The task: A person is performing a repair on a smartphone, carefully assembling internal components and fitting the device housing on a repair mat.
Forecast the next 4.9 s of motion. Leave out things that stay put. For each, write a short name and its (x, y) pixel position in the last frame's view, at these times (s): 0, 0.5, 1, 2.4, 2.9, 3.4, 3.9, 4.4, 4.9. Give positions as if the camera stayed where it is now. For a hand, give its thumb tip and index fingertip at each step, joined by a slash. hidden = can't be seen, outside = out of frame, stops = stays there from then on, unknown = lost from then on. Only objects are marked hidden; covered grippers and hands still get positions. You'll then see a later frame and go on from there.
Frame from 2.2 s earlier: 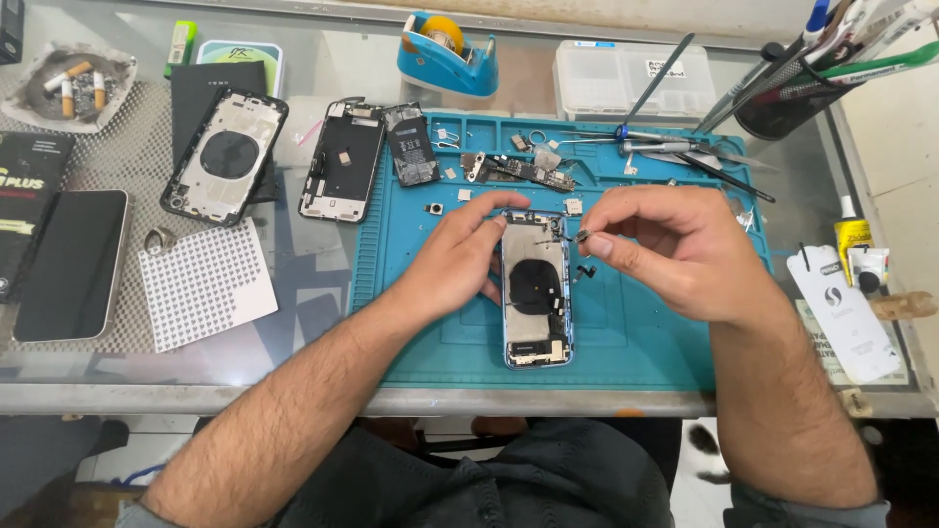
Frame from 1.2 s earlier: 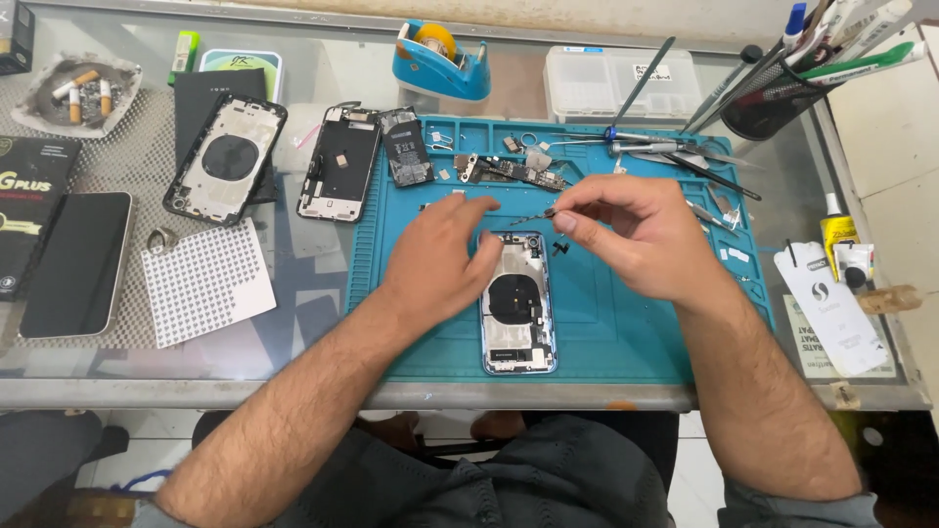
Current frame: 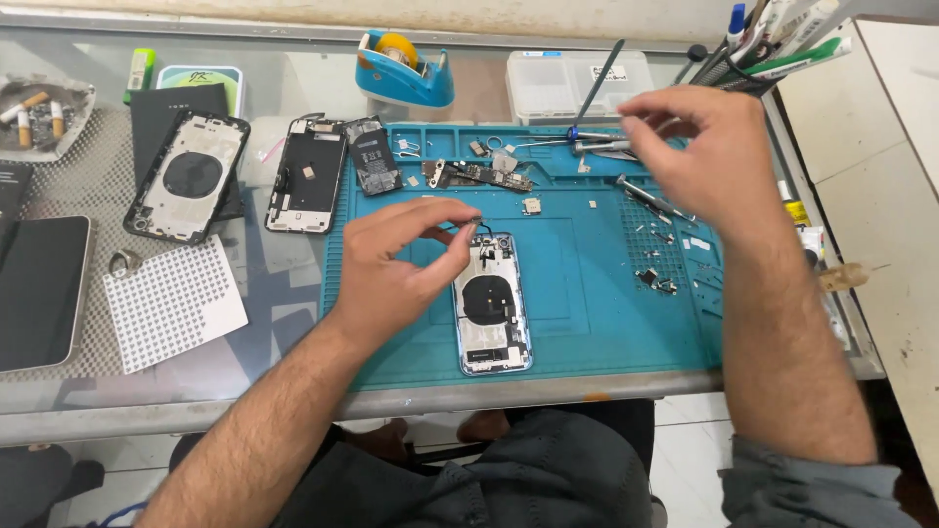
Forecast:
small black flex cable: (483, 235) (431, 258) (419, 279) (410, 273) stops
thin black pry tool: hidden hidden (515, 203) (458, 255) stops
left hand: (471, 229)/(479, 217) (416, 257)/(418, 246) (411, 280)/(413, 272) stops
right hand: (627, 125)/(616, 111) (651, 170)/(648, 168) (534, 199)/(519, 196) (471, 256)/(435, 255) (467, 253)/(437, 256) (465, 259)/(440, 264) (462, 263)/(437, 270) (466, 251)/(439, 264) (465, 261)/(437, 264)

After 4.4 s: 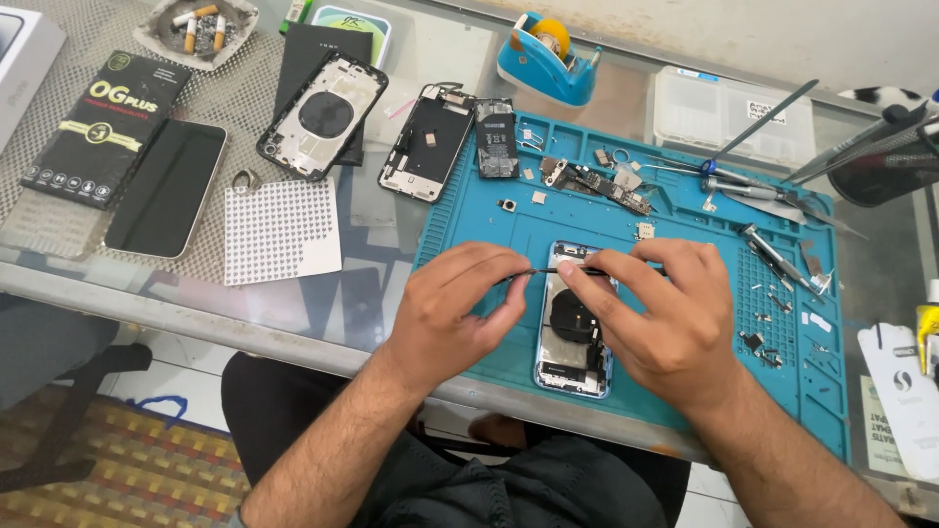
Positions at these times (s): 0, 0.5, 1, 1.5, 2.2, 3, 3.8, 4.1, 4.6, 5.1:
small black flex cable: (531, 273) (528, 275) (530, 276) (529, 275) (532, 277) (530, 291) (538, 296) (533, 295) (536, 289) (537, 288)
thin black pry tool: (602, 271) (597, 272) (615, 269) (612, 271) (607, 279) (601, 298) (592, 307) (593, 296) (609, 284) (609, 285)
left hand: (524, 273)/(533, 267) (523, 273)/(531, 269) (523, 274)/(531, 269) (522, 276)/(531, 270) (527, 276)/(536, 271) (535, 287)/(544, 283) (540, 299)/(548, 292) (537, 294)/(543, 293) (537, 284)/(543, 283) (536, 287)/(534, 285)
right hand: (603, 265)/(568, 270) (594, 274)/(564, 269) (596, 261)/(569, 258) (593, 262)/(562, 263) (577, 274)/(554, 269) (560, 288)/(550, 273) (559, 293)/(550, 289) (563, 294)/(558, 270) (592, 278)/(567, 282) (584, 292)/(558, 274)

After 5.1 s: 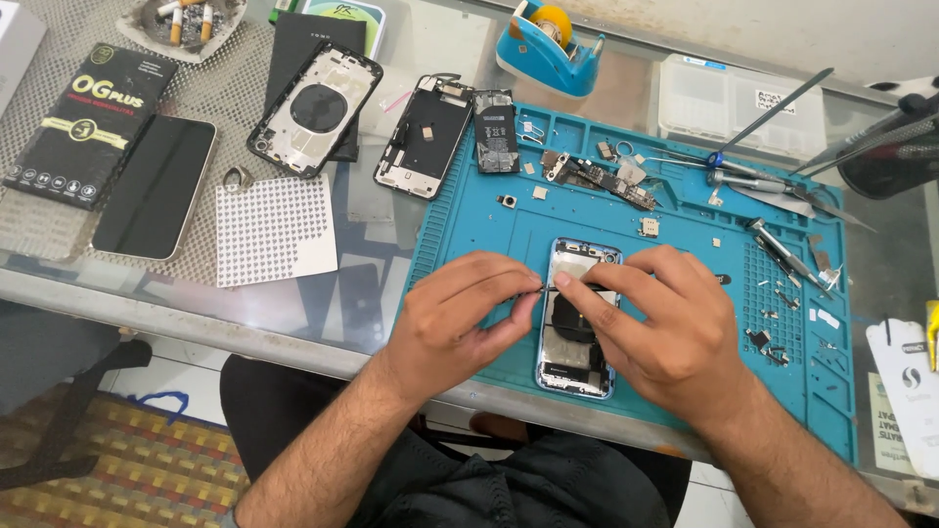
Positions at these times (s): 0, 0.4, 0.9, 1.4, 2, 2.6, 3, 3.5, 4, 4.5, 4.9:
small black flex cable: (537, 290) (537, 291) (538, 289) (540, 290) (540, 290) (539, 288) (539, 285) (530, 293) (519, 296) (519, 307) (494, 313)
thin black pry tool: (612, 286) (613, 288) (614, 287) (616, 289) (615, 287) (614, 287) (759, 205) (871, 230) (875, 276) stops
white toothbrush: hidden hidden hidden hidden hidden hidden hidden hidden outside outside (629, 326)
left hand: (536, 289)/(534, 287) (535, 288)/(535, 288) (537, 288)/(534, 286) (538, 289)/(536, 287) (538, 288)/(535, 286) (537, 287)/(535, 285) (531, 279)/(540, 278) (525, 281)/(533, 284) (520, 281)/(524, 286) (520, 293)/(529, 296) (501, 301)/(503, 310)
right hand: (586, 293)/(559, 275) (585, 294)/(558, 276) (585, 291)/(560, 274) (587, 291)/(561, 274) (588, 289)/(559, 275) (586, 292)/(562, 276) (736, 201)/(727, 181) (870, 242)/(852, 233) outside outside (598, 319)/(573, 283)

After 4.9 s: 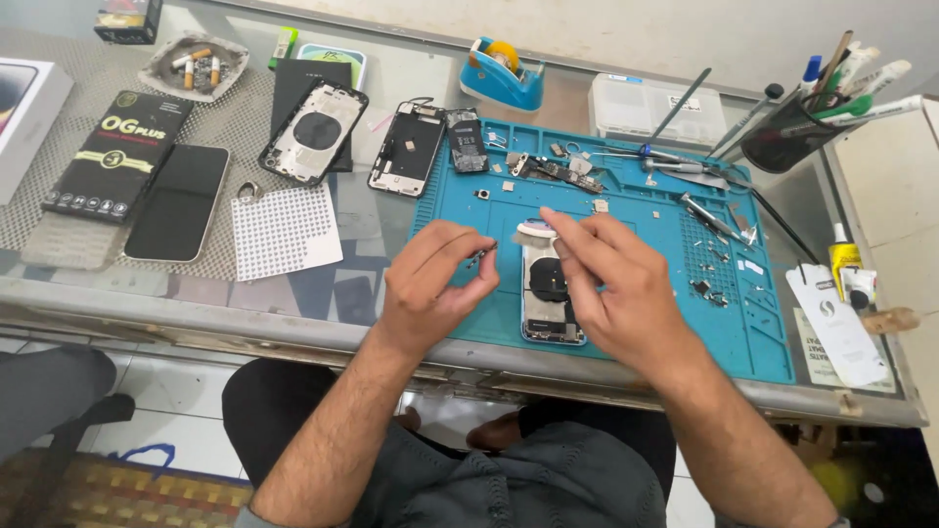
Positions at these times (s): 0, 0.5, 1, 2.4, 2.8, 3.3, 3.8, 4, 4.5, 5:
small black flex cable: (487, 252) (459, 258) (457, 262) (469, 264) (471, 270) (478, 272) (475, 269) (470, 268) (471, 264) (473, 274)
white toothbrush: (590, 246) (556, 253) (552, 251) (547, 229) (546, 235) (553, 238) (561, 234) (561, 234) (560, 232) (547, 224)
left hand: (491, 244)/(493, 246) (461, 249)/(465, 252) (461, 251)/(464, 253) (466, 256)/(460, 246) (469, 259)/(460, 248) (473, 260)/(464, 251) (472, 260)/(464, 254) (473, 261)/(465, 253) (471, 260)/(465, 254) (471, 274)/(461, 260)
right hand: (567, 246)/(545, 219) (524, 245)/(496, 238) (522, 244)/(494, 242) (522, 233)/(493, 234) (523, 238)/(492, 240) (522, 237)/(493, 241) (531, 235)/(495, 241) (529, 236)/(495, 244) (531, 234)/(495, 242) (523, 233)/(503, 245)

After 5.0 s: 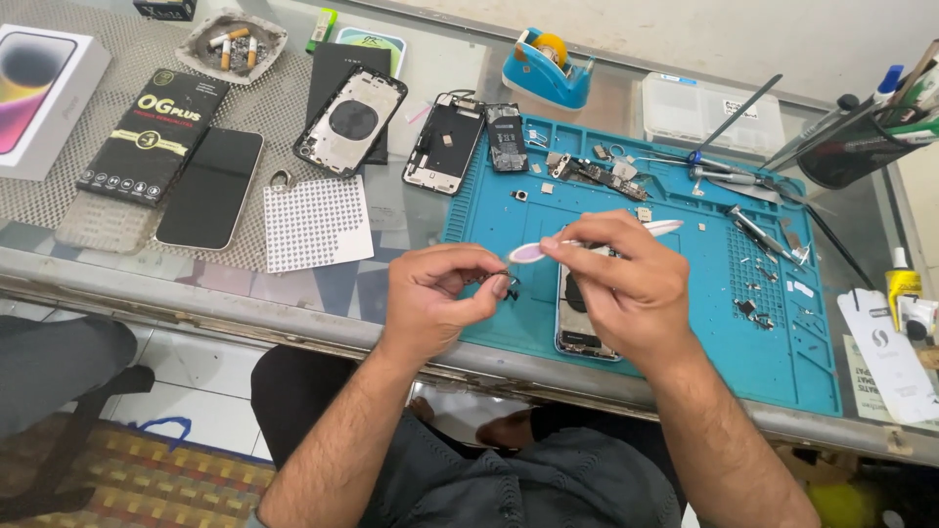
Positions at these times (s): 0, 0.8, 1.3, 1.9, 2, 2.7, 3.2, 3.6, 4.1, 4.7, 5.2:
small black flex cable: (511, 285) (498, 280) (498, 280) (496, 277) (498, 276) (509, 276) (512, 278) (517, 278) (520, 280) (540, 259) (612, 248)
white toothbrush: (597, 239) (605, 245) (607, 243) (620, 238) (617, 240) (656, 236) (933, 115) outside (909, 121) (937, 137) (937, 137)
left hand: (508, 284)/(499, 269) (508, 268)/(506, 268) (511, 272)/(507, 270) (507, 272)/(508, 271) (509, 272)/(508, 271) (506, 273)/(504, 270) (512, 271)/(512, 272) (515, 269)/(515, 274) (516, 272)/(517, 274) (534, 260)/(539, 254) (607, 254)/(605, 242)
right hand: (569, 246)/(548, 259) (561, 259)/(533, 272) (562, 257)/(536, 273) (583, 259)/(547, 265) (583, 257)/(547, 260) (623, 233)/(600, 228) (889, 108)/(890, 80) outside outside (778, 146)/(805, 106) (620, 265)/(624, 239)

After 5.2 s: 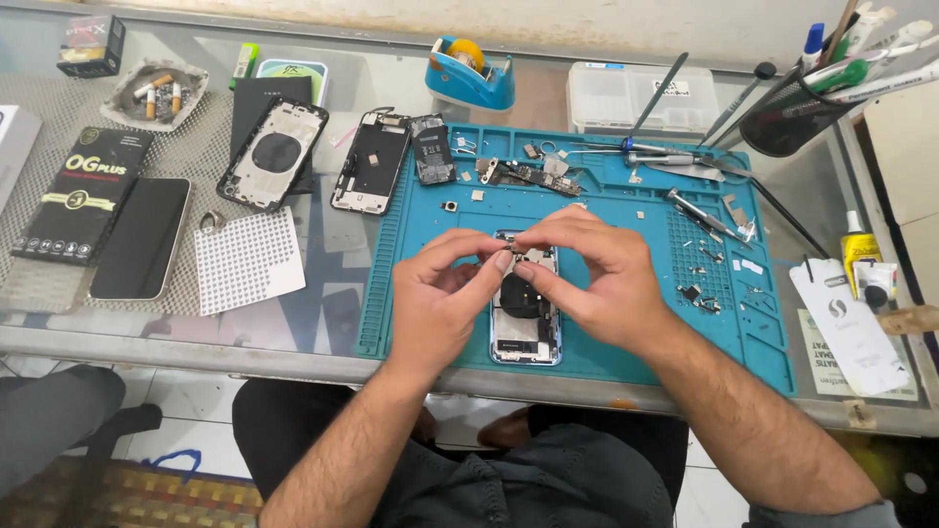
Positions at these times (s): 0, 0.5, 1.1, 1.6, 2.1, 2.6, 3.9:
blue phone housing: (525, 298) (525, 298) (536, 290) (527, 292) (519, 268) (519, 280) (527, 276)
small black flex cable: (512, 251) (524, 254) (592, 210) (579, 221) (569, 241) (567, 262) (561, 234)
left hand: (510, 256)/(507, 244) (522, 261)/(520, 242) (586, 303)/(491, 235) (557, 312)/(492, 252) (540, 304)/(511, 224) (530, 317)/(516, 249) (522, 277)/(527, 221)
right hand: (521, 267)/(518, 241) (535, 252)/(528, 245) (600, 184)/(601, 175) (579, 201)/(578, 189) (567, 222)/(567, 211) (554, 243)/(548, 235) (564, 219)/(553, 210)

